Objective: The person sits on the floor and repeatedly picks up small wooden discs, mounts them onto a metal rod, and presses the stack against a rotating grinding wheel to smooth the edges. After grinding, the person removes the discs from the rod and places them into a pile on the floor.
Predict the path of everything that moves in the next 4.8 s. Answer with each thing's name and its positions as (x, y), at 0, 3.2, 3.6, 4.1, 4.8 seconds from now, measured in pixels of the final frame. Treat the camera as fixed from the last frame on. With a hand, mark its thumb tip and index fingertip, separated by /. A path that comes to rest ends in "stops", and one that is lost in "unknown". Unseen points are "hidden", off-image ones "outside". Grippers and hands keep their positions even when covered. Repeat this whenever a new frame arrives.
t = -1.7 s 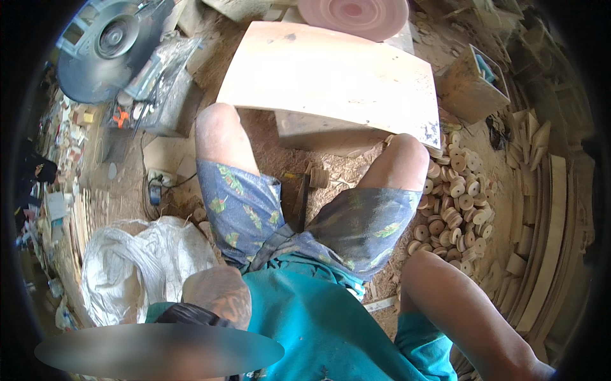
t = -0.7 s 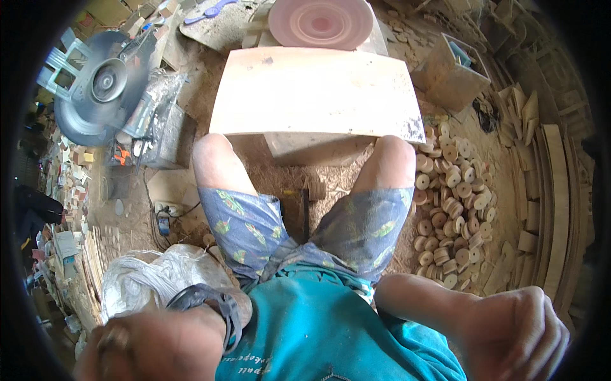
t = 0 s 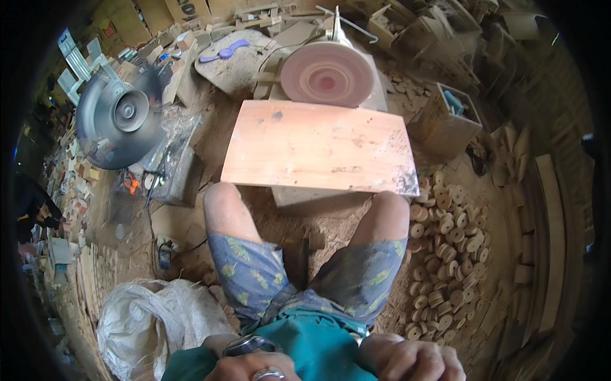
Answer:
yellow-handled metal rod with side grip and wooden discs: (309, 243) (309, 239) (305, 240) (338, 236) (309, 213)
left hand: outside (308, 267)/(289, 268) (292, 262)/(287, 261) (300, 264)/(299, 263) (283, 247)/(280, 231)
right hand: outside (418, 298)/(415, 298) (430, 298)/(440, 302) (403, 260)/(414, 252) (403, 268)/(416, 262)

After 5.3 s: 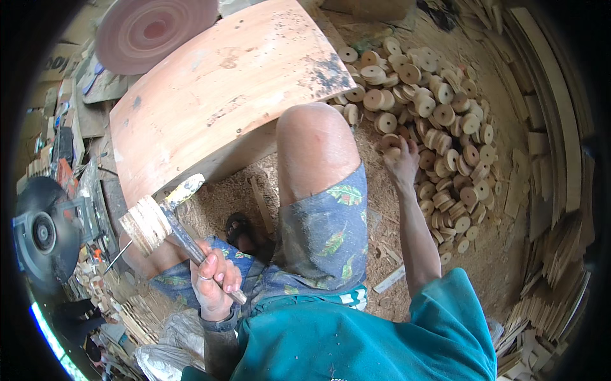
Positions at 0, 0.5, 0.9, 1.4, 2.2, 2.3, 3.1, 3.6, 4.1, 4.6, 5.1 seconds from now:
yellow-handled metal rod with side grip and wooden discs: (164, 221) (172, 218) (171, 217) (174, 217) (174, 216) (174, 217) (171, 217) (169, 213) (169, 215) (191, 205) (198, 206)
short stack of wooden discs: (390, 145) (392, 163) (392, 163) (392, 163) (392, 163) (392, 163) (402, 156) (389, 142) (379, 143) (397, 135) (422, 125)
left hand: (209, 256)/(207, 251) (214, 254)/(212, 249) (212, 255)/(210, 249) (214, 254)/(212, 251) (216, 254)/(213, 250) (217, 254)/(213, 251) (208, 248)/(209, 240) (202, 249)/(203, 239) (205, 247)/(205, 239) (219, 238)/(213, 225) (227, 249)/(212, 234)
right hand: (390, 148)/(403, 134) outside outside outside outside outside (394, 157)/(413, 148) (382, 145)/(395, 135) (381, 146)/(387, 134) (374, 138)/(378, 121) (431, 129)/(420, 118)

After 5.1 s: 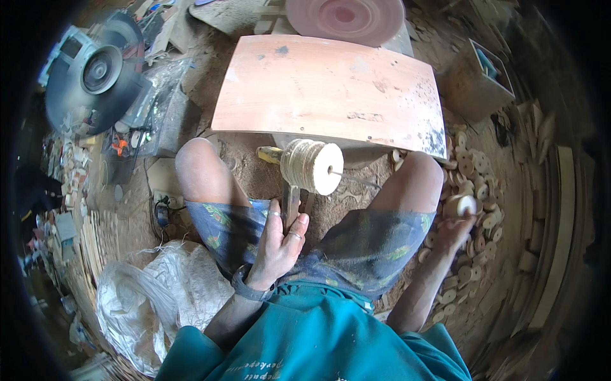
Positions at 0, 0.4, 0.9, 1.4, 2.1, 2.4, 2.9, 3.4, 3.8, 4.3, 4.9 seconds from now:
yellow-handled metal rod with side grip and wooden discs: (297, 169) (296, 164) (268, 155) (263, 148) (212, 138) (229, 127) (264, 126) (274, 109) (337, 36) (345, 38) (352, 38)
short stack of wooden discs: (461, 206) (383, 181) (354, 161) (320, 151) (244, 116) (275, 119) (332, 126) (333, 107) (375, 40) (381, 39) (387, 40)
flat wooden stick: (309, 204) (309, 204) (309, 204) (309, 204) (312, 195) (313, 183) (356, 172) (352, 145) (388, 65) (396, 61) (402, 61)
left hand: (305, 218)/(287, 199) (297, 220)/(275, 196) (276, 208)/(254, 187) (272, 202)/(247, 180) (233, 186)/(231, 169) (250, 173)/(243, 157) (276, 181)/(254, 165) (286, 156)/(264, 143) (341, 63)/(330, 63) (351, 56)/(344, 65) (359, 53)/(352, 66)
right hand: (467, 210)/(463, 200) (385, 189)/(412, 158) (314, 171)/(382, 158) (315, 171)/(361, 128) (303, 209)/(311, 209) (323, 198)/(317, 186) (358, 187)/(346, 160) (351, 151)/(346, 135) (383, 64)/(383, 69) (387, 67)/(392, 71) (393, 69)/(399, 73)

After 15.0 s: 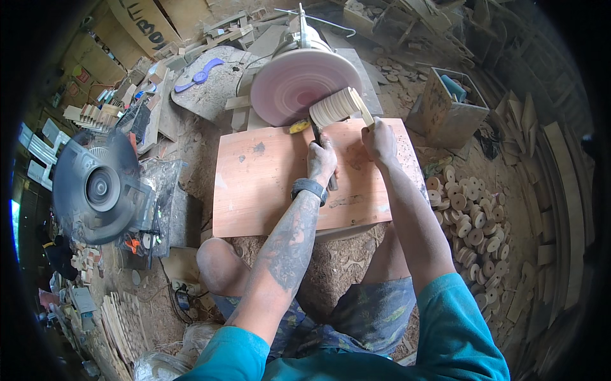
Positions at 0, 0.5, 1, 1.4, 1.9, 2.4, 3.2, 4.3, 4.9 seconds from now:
yellow-handled metal rod with side grip and wooden discs: (315, 119) (315, 120) (315, 120) (315, 119) (315, 120) (314, 120) (257, 185) (150, 291) (312, 127)
short stack of wooden discs: (346, 102) (345, 102) (346, 103) (346, 102) (346, 102) (346, 102) (302, 167) (182, 247) (342, 107)
flat wooden stick: (368, 117) (367, 117) (368, 118) (368, 117) (368, 117) (368, 117) (328, 184) (225, 251) (364, 119)
left hand: (325, 130)/(327, 150) (325, 131)/(326, 151) (324, 131)/(326, 150) (325, 131)/(326, 150) (326, 131)/(326, 150) (325, 131)/(326, 150) (275, 220)/(271, 222) (180, 319)/(183, 302) (326, 140)/(326, 150)
right hand: (367, 128)/(371, 128) (367, 128)/(371, 128) (367, 128)/(371, 127) (367, 128)/(370, 127) (367, 128)/(371, 127) (367, 128)/(370, 127) (318, 202)/(326, 209) (218, 275)/(222, 271) (364, 127)/(369, 128)

